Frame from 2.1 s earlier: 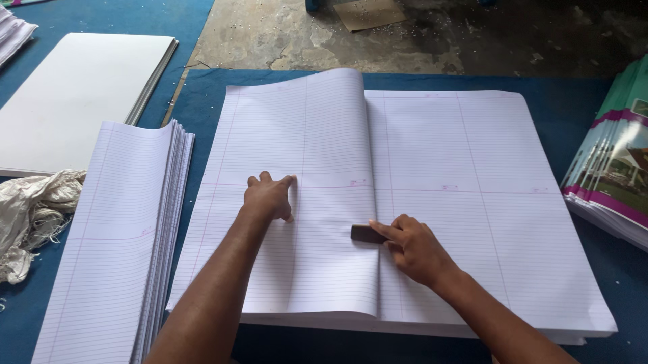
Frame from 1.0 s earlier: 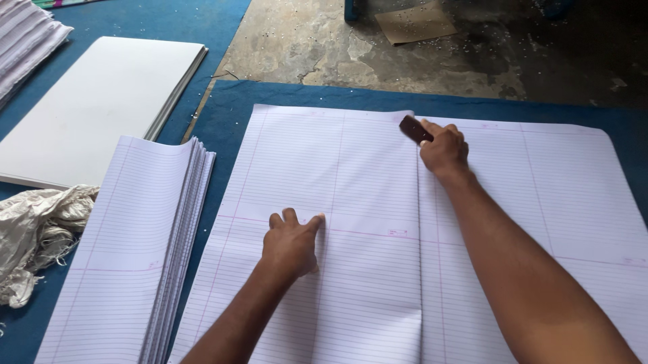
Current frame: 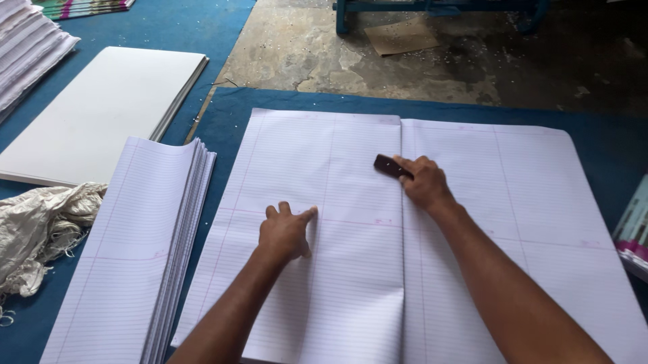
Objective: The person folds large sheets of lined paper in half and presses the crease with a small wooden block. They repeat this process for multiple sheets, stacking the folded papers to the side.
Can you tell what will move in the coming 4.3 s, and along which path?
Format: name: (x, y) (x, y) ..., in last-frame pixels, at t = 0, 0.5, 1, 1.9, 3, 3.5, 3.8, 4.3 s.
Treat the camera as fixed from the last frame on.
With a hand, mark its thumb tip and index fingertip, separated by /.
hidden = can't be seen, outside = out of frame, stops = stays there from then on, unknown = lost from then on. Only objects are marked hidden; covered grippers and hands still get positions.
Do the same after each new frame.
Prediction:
dark wooden block: (397, 170) (392, 219) (390, 247) (401, 341) (505, 253) (524, 273) stops
left hand: (306, 259)/(314, 210) (302, 257)/(313, 217) (292, 244)/(309, 222) (297, 246)/(311, 220) (304, 250)/(310, 222) (307, 253)/(307, 230) (264, 234)/(259, 226) (249, 240)/(230, 226)
right hand: (401, 180)/(395, 158) (395, 225)/(384, 201) (397, 252)/(382, 228) (409, 338)/(385, 321) (499, 259)/(507, 237) (429, 255)/(439, 238) (389, 245)/(415, 233) (401, 237)/(401, 238)

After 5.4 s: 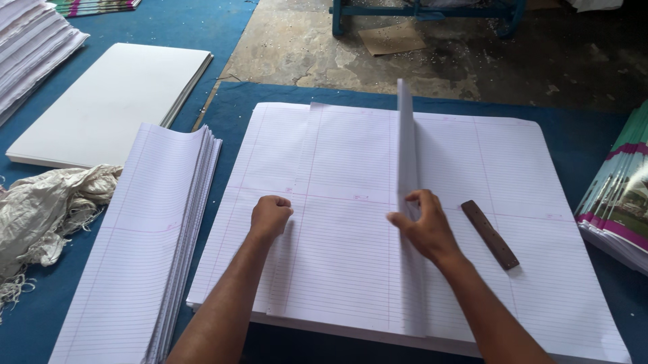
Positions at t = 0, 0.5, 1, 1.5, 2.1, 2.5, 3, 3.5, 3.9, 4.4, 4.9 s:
folded lined paper sheets: (354, 207) (347, 203) (339, 204) (335, 204) (335, 206) (335, 207) (335, 207) (333, 206) (337, 203) stops
left hand: (290, 210)/(290, 208) (290, 210)/(290, 205) (301, 212)/(290, 205) (296, 213)/(289, 206) (293, 212)/(289, 207) (292, 209)/(289, 207) (293, 209)/(289, 206) (290, 207)/(288, 206) (299, 205)/(303, 200) (318, 230)/(311, 210) (314, 228)/(323, 184)
right hand: (389, 216)/(408, 200) (375, 211)/(389, 187) (340, 214)/(357, 186) (330, 218)/(349, 187) (325, 223)/(346, 189) (326, 224)/(349, 190) (325, 225)/(348, 190) (323, 224)/(346, 190) (332, 217)/(351, 189) (431, 196)/(443, 176) (492, 242)/(497, 222)

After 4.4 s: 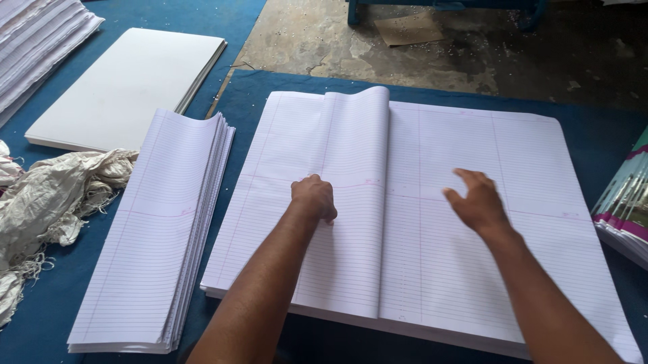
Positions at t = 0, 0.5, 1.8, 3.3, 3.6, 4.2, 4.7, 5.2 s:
dark wooden block: (504, 230) (501, 228) (386, 205) (392, 103) (391, 102) (386, 132) (387, 159) (383, 187)
left hand: (330, 221)/(323, 201) (326, 219)/(337, 175) (326, 219)/(339, 173) (319, 200)/(341, 172) (317, 199)/(339, 174) (321, 208)/(339, 179) (318, 207)/(338, 191) (331, 244)/(339, 192)
right hand: (445, 192)/(459, 171) (506, 240)/(512, 219) (392, 219)/(388, 197) (396, 114)/(402, 99) (395, 115)/(401, 100) (391, 144)/(391, 128) (390, 169)/(389, 150) (388, 197)/(384, 178)

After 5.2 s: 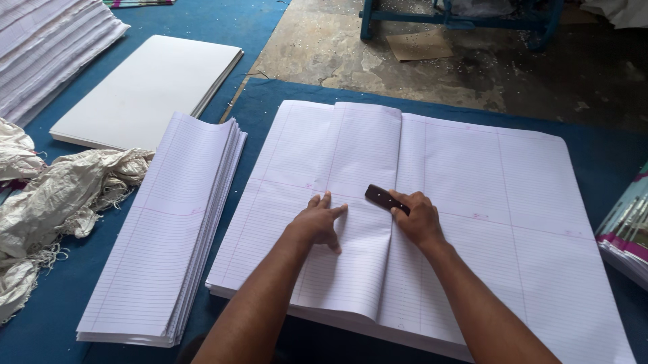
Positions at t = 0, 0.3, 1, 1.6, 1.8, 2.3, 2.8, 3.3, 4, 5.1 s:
dark wooden block: (389, 201) (386, 224) (382, 264) (378, 290) (378, 301) (383, 317) (468, 251) (599, 277) (626, 320) (640, 331)
left hand: (336, 254)/(347, 203) (335, 254)/(347, 203) (336, 256)/(331, 203) (335, 246)/(327, 220) (336, 245)/(327, 220) (336, 247)/(327, 221) (335, 249)/(325, 222) (336, 249)/(325, 222) (335, 248)/(325, 213) (390, 247)/(375, 207)
right hand: (393, 211)/(390, 192) (391, 232)/(387, 212) (388, 270)/(381, 251) (387, 295)/(374, 275) (389, 304)/(372, 285) (391, 318)/(375, 301) (466, 261)/(458, 236) (592, 279)/(592, 271) (628, 318)/(625, 317) (518, 259)/(525, 243)

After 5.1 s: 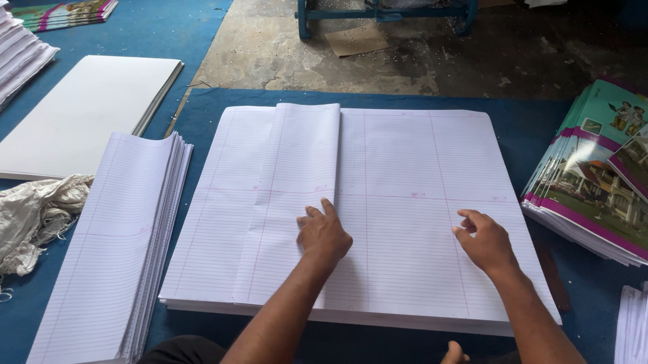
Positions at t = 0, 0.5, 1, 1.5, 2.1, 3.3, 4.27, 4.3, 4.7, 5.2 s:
folded lined paper sheets: (301, 196) (298, 192) (347, 160) (352, 191) (343, 202) (213, 182) (103, 235) (104, 237) (112, 242) (118, 243)
left hand: (339, 235)/(321, 200) (317, 204)/(311, 189) (336, 165)/(336, 148) (323, 183)/(319, 171) (320, 217)/(308, 206) (179, 199)/(160, 175) (64, 259)/(52, 237) (64, 261)/(52, 238) (71, 266)/(59, 243) (79, 262)/(59, 264)
right hand: (454, 230)/(460, 214) (441, 230)/(444, 213) (423, 236)/(431, 220) (416, 220)/(407, 231) (379, 248)/(383, 239) (228, 238)/(243, 218) (96, 297)/(122, 276) (95, 298)/(121, 277) (106, 308)/(125, 293) (109, 313)/(149, 274)

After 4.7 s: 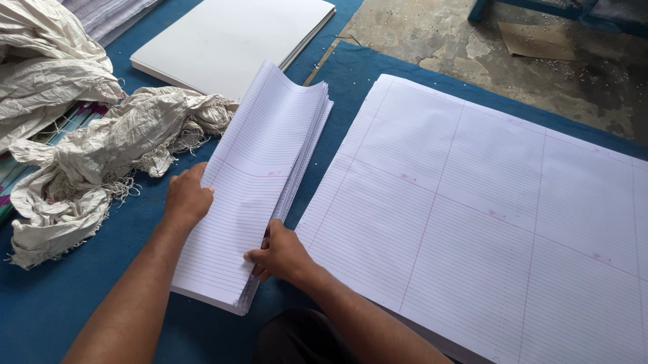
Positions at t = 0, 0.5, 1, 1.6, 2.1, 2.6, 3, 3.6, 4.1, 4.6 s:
left hand: (212, 190)/(206, 163) (219, 189)/(199, 183) (217, 190)/(203, 196) (251, 180)/(224, 143) (373, 224)/(367, 196) (468, 268)/(467, 248) (536, 306)/(535, 287) outside outside outside
right hand: (248, 249)/(262, 239) (245, 253)/(281, 226) (219, 240)/(267, 243) (269, 205)/(268, 208) (416, 233)/(409, 231) (589, 294)/(584, 290) outside outside outside outside

